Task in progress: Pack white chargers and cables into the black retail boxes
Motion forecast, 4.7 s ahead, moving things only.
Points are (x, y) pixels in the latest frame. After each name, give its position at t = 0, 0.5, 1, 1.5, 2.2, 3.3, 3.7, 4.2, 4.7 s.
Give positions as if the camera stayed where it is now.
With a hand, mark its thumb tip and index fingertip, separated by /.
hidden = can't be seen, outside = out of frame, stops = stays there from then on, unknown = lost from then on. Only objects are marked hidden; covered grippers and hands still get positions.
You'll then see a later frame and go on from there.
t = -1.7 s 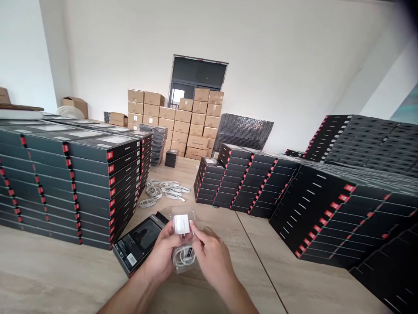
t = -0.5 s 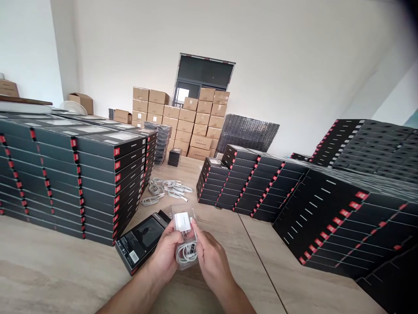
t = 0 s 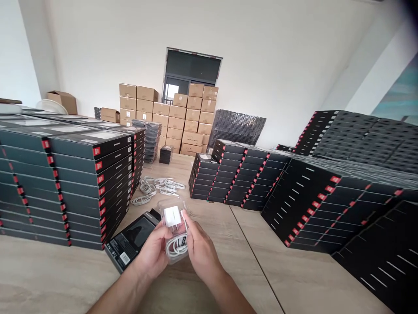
clear plastic tray with white charger and cable: (174, 230) (175, 230) (175, 230) (186, 252) (196, 216) (202, 226) (185, 241) (187, 243) (188, 244)
black retail box with window: (132, 240) (132, 240) (132, 240) (132, 240) (160, 251) (183, 246) (193, 244) (193, 243) (196, 245)
left hand: (175, 236)/(179, 217) (176, 236)/(181, 212) (174, 233)/(181, 214) (176, 236)/(180, 215) (167, 251)/(175, 218) unknown
right hand: (190, 231)/(183, 210) (192, 226)/(192, 206) (184, 242)/(181, 225) (206, 225)/(199, 220) (220, 220)/(222, 209) (220, 219)/(210, 211) (213, 226)/(214, 215) (202, 237)/(200, 229) (207, 231)/(202, 228)

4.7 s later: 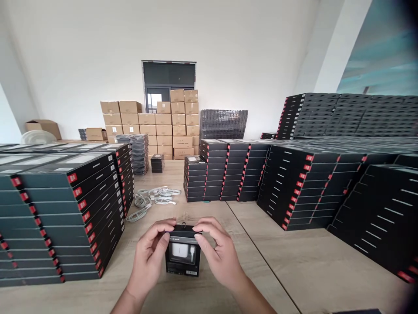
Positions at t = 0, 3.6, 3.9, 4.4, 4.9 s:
coiled white cable: hidden (178, 240) (197, 250) (189, 252) (186, 250)
left hand: (169, 234)/(174, 230) (132, 290)/(136, 256) (204, 258)/(196, 251) (191, 240)/(196, 249) (188, 232)/(197, 247)
right hand: (199, 234)/(194, 232) (191, 239)/(188, 242) (199, 249)/(195, 252) (198, 234)/(195, 242) (197, 227)/(196, 236)

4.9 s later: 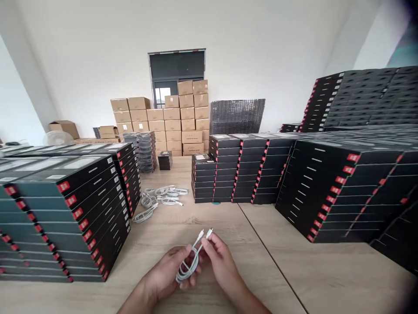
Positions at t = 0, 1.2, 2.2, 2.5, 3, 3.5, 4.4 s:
coiled white cable: (189, 263) (183, 256) (182, 255) (182, 251) (216, 253) (219, 231) (228, 255)
black retail box with window: (202, 158) (202, 158) (202, 158) (202, 158) (202, 158) (205, 159) (189, 247)
left hand: (192, 243)/(202, 259) (191, 256)/(185, 258) (191, 259)/(191, 262) (188, 251)/(191, 256) (188, 250)/(185, 253) (199, 158)/(198, 161) (170, 241)/(177, 237)
right hand: (202, 237)/(201, 247) (200, 245)/(198, 252) (185, 247)/(185, 257) (191, 238)/(199, 231) (213, 222)/(212, 239) (209, 224)/(204, 238) (202, 235)/(197, 234)

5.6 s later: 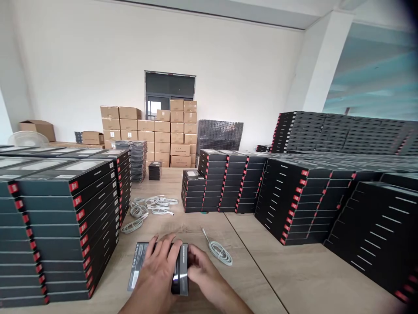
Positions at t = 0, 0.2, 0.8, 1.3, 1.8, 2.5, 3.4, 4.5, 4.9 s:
coiled white cable: (219, 251) (219, 251) (219, 251) (216, 248) (213, 246) (191, 255) (180, 261) (179, 262) (180, 265)
black retail box with window: (160, 268) (164, 267) (157, 262) (129, 273) stops
clear plastic tray with white charger: hidden hidden (183, 248) (197, 271) (182, 255) (176, 250) (173, 246) (173, 249) (174, 250)
left hand: (172, 285)/(185, 242) (173, 283)/(186, 241) (171, 263)/(172, 229) (174, 245)/(165, 229) (179, 251)/(177, 244) (177, 244)/(177, 236) (180, 253)/(175, 234) (179, 259)/(178, 235) (183, 256)/(178, 232)
right hand: (187, 271)/(176, 254) (194, 261)/(185, 248) (191, 246)/(193, 248) (206, 231)/(203, 236) (211, 251)/(215, 250) (196, 236)/(194, 240) (189, 245)/(184, 235) (185, 258)/(181, 246) (194, 237)/(195, 238)

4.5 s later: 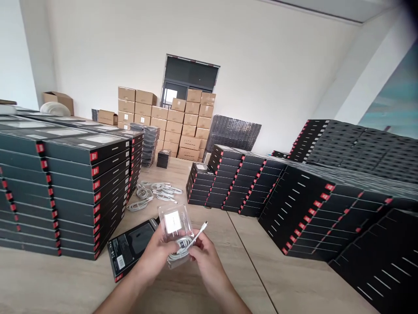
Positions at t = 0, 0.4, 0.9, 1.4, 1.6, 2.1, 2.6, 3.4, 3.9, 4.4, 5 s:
coiled white cable: (182, 249) (183, 252) (185, 261) (183, 267) (181, 268) (171, 264) (171, 263) (177, 276) (180, 225) (174, 242) hidden
black retail box with window: (133, 247) (133, 247) (133, 247) (133, 247) (133, 247) (133, 247) (133, 247) (140, 244) (148, 253) (151, 245) (187, 251)
clear plastic tray with white charger: (177, 235) (178, 237) (182, 244) (181, 249) (179, 249) (171, 248) (170, 248) (182, 257) (192, 223) (187, 229) (199, 228)
left hand: (182, 245)/(183, 223) (187, 243)/(184, 220) (188, 244)/(190, 225) (184, 249)/(189, 231) (180, 250)/(186, 230) (168, 245)/(174, 223) (167, 241)/(175, 226) (162, 231)/(158, 211) (158, 264)/(170, 227) (162, 253)/(177, 213) (190, 272)/(178, 210)
right hand: (187, 246)/(184, 234) (199, 228)/(199, 229) (194, 232)/(193, 223) (192, 234)/(185, 231) (191, 235)/(184, 229) (187, 255)/(178, 223) (185, 244)/(175, 226) (199, 234)/(196, 229) (210, 228)/(214, 216) (210, 228)/(204, 214) (216, 229)/(210, 217)

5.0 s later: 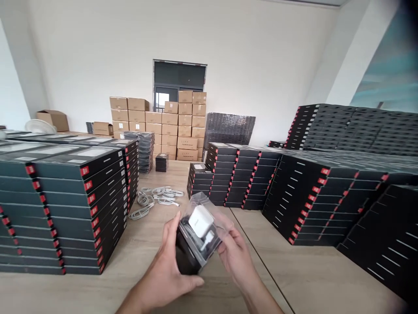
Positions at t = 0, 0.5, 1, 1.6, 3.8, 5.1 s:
black retail box with window: (189, 254) (188, 250) (187, 252) (190, 245) hidden hidden
clear plastic tray with white charger: (200, 229) (187, 250) (188, 252) (189, 242) hidden hidden
black retail box with window: (201, 168) (201, 168) (201, 168) (201, 168) (201, 168) (178, 232)
left hand: (195, 275)/(177, 213) (182, 241)/(177, 222) (176, 237)/(178, 229) (187, 247)/(177, 213) (163, 239)/(164, 237) (173, 229)/(155, 206)
right hand: (216, 228)/(210, 216) (213, 232)/(210, 228) (204, 239)/(205, 236) (205, 234)/(200, 229) (181, 256)/(172, 248) (177, 250)/(178, 231)

